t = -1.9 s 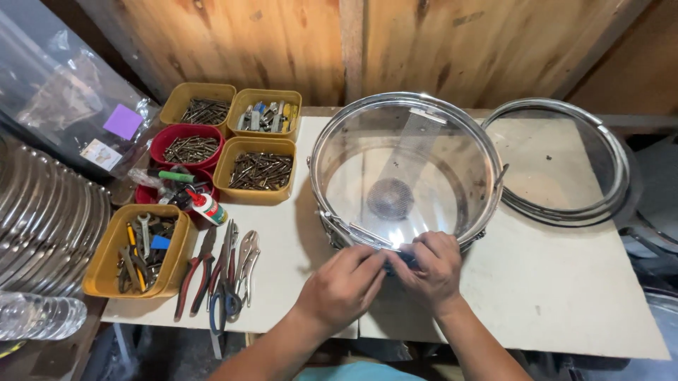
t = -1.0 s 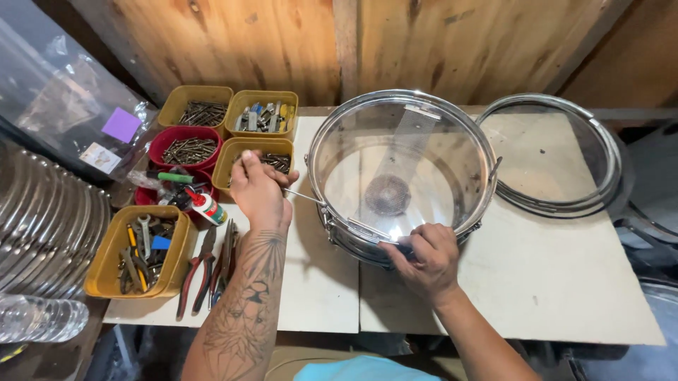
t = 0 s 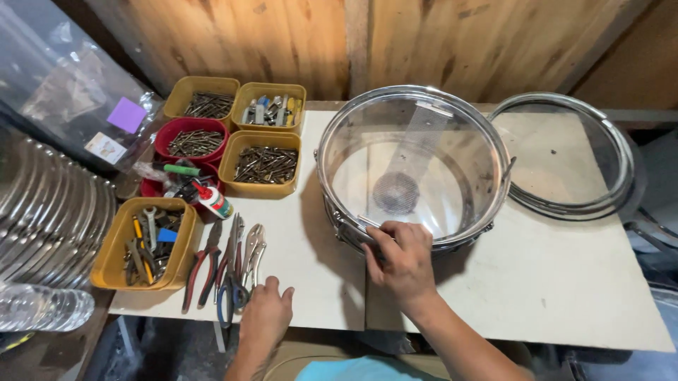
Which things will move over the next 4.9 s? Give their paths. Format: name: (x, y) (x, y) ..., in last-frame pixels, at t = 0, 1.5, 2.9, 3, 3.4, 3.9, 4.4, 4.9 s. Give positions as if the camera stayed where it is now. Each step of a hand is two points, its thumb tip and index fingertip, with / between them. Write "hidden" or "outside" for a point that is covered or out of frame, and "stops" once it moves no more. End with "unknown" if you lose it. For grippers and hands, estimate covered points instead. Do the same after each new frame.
chrome snare drum with clear head: (412, 170) (429, 178) (413, 152) (414, 154) (414, 154) (413, 143) (412, 140) (409, 138)
slim steel wrench: hidden (324, 240) hidden hidden (300, 146) (360, 162) stops
small metal drum key socket: (316, 260) (316, 260) (316, 260) (316, 260) (316, 260) (360, 194) stops
left hand: (292, 291)/(276, 288) (326, 244)/(332, 234) (335, 196)/(355, 193) (338, 195)/(357, 193) (322, 144)/(322, 128) (369, 87)/(373, 109) (378, 101)/(379, 119) (387, 109)/(384, 127)
right hand: (366, 243)/(371, 230) (462, 216)/(484, 240) (445, 176)/(460, 189) (436, 179)/(448, 190) (378, 192)/(384, 190) (364, 198)/(365, 185) (360, 193)/(365, 183) (356, 196)/(366, 185)

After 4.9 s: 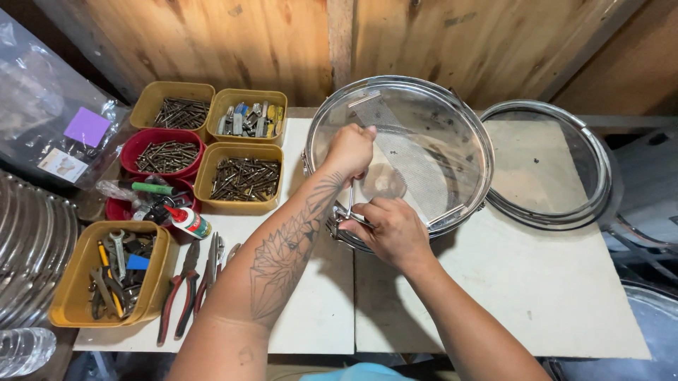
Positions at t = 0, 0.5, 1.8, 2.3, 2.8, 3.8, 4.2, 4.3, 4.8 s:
chrome snare drum with clear head: (398, 162) (400, 162) (391, 199) (400, 179) (404, 184) (408, 178) (412, 172) stops
slim steel wrench: (352, 185) (323, 179) hidden hidden (369, 265) (340, 219) (330, 202) (328, 222) (387, 257)
small metal drum key socket: (349, 216) (336, 211) hidden hidden (348, 240) (359, 235) (364, 233) (366, 230) (362, 235)
left hand: (374, 131)/(371, 148) (320, 126)/(325, 138) unknown
right hand: (344, 224)/(354, 212) (350, 225)/(370, 227) (369, 260)/(383, 261) (359, 243)/(392, 247) (385, 263)/(385, 240) (416, 258)/(403, 239) (416, 260)/(403, 239) (415, 258)/(404, 238) (409, 256)/(401, 237)

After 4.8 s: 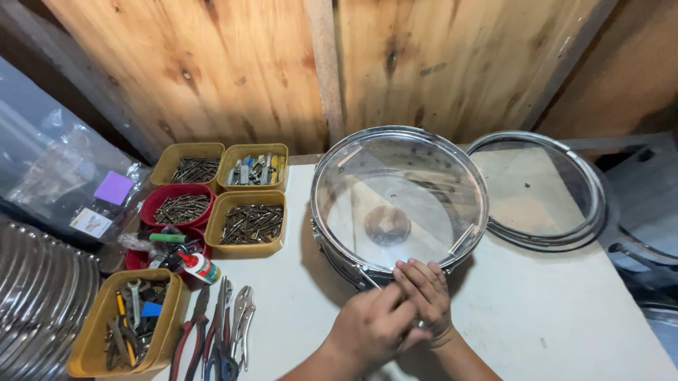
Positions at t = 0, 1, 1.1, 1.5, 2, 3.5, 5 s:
chrome snare drum with clear head: (398, 208) (400, 209) (399, 209) (397, 214) (395, 213) (399, 212) (375, 200)
slim steel wrench: (381, 290) (332, 289) (345, 305) (384, 304) (354, 310) (332, 315) (310, 210)
small metal drum key socket: (359, 271) (363, 267) (360, 269) (359, 271) hidden hidden (338, 258)
left hand: (429, 324)/(406, 314) (320, 307)/(315, 312) (344, 333)/(334, 338) (410, 331)/(405, 320) (362, 317)/(363, 295) (330, 328)/(329, 318) (317, 214)/(332, 212)
right hand: (406, 289)/(396, 271) (395, 280)/(394, 271) (395, 280)/(393, 271) (393, 283)/(394, 272) (358, 301)/(361, 263) (354, 286)/(363, 273) (392, 245)/(400, 249)

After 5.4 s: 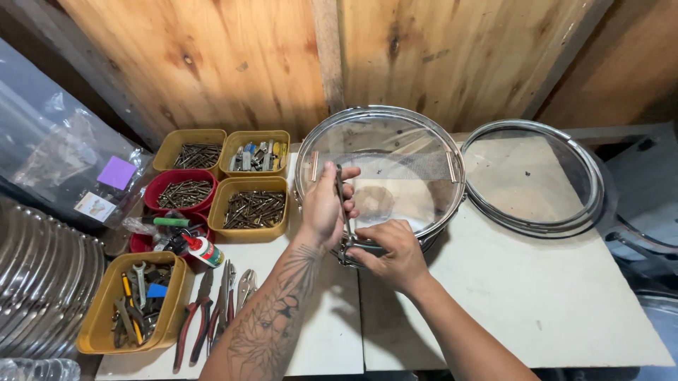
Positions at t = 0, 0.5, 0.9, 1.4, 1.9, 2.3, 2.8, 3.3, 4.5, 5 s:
slim steel wrench: (343, 203) (353, 205) (354, 200) (318, 211) (309, 243) (349, 262) (330, 244) (315, 229) (325, 216) (346, 267)
small metal drum key socket: (349, 240) (350, 241) (347, 240) (341, 238) (341, 233) (335, 234) (340, 235) (345, 236) (343, 238) (335, 236)
left hand: (328, 161)/(357, 172) (357, 175)/(360, 170) (368, 179)/(367, 170) (305, 183)/(308, 178) (295, 260)/(288, 246) (374, 296)/(370, 285) (380, 184)/(377, 182) (293, 214)/(294, 212) (313, 191)/(314, 182) (360, 302)/(367, 281)
right hand: (349, 250)/(356, 232) (357, 241)/(356, 229) (356, 242)/(356, 235) (358, 247)/(366, 231) (356, 247)/(364, 231) (360, 247)/(365, 231) (366, 251)/(368, 236) stops

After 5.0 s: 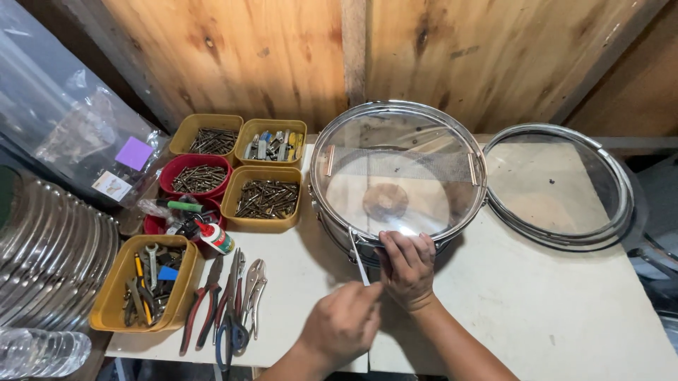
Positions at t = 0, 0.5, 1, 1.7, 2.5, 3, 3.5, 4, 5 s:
slim steel wrench: (360, 266) (361, 208) (331, 241) (359, 243) (337, 232) (347, 242) (336, 233) (339, 222) (346, 205)
left hand: (372, 303)/(382, 282) (364, 178)/(370, 167) (326, 253)/(328, 244) (346, 240)/(361, 229) (320, 235)/(344, 228) (325, 241)/(346, 239) (339, 247)/(338, 227) (338, 213)/(344, 217) (347, 222)/(354, 218)
right hand: (380, 250)/(381, 233) (379, 251)/(383, 234) (372, 249)/(377, 232) (361, 249)/(368, 232) (425, 234)/(436, 254) (426, 234)/(439, 254) (425, 235)/(439, 254) (370, 251)/(371, 239) (351, 252)/(353, 239)

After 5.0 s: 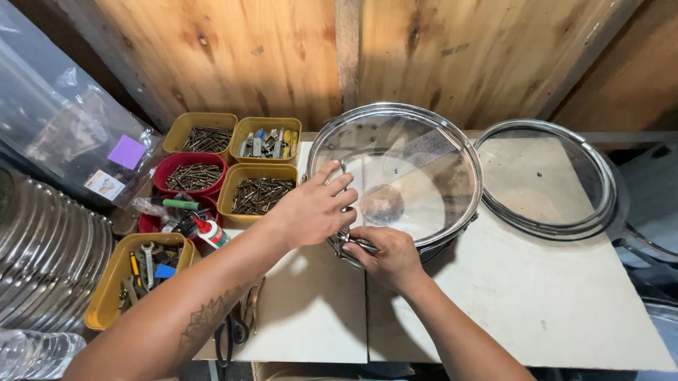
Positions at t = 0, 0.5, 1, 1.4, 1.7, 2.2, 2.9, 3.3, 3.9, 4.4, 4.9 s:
slim steel wrench: (344, 199) (334, 214) (317, 224) (318, 237) (337, 245) (329, 247) (319, 249) (316, 241) (312, 228) (371, 244) (318, 214)
left hand: (345, 216)/(351, 211) (321, 205)/(334, 201) (318, 232)/(298, 225) (316, 244)/(292, 249) (365, 279)/(362, 263) (393, 195)/(393, 190) (307, 278)/(306, 263) (401, 257)/(402, 248) (294, 222)/(292, 218) (392, 264)/(397, 246) (306, 196)/(304, 188)
right hand: (349, 245)/(351, 232) (349, 239)/(357, 237) (352, 237)/(371, 240) (387, 249)/(406, 245) (384, 247)/(402, 244) (391, 246)/(406, 246) (388, 246)/(404, 243) (392, 244)/(405, 242) (387, 247)/(404, 242) (395, 244)/(404, 242) (385, 249)/(403, 242)

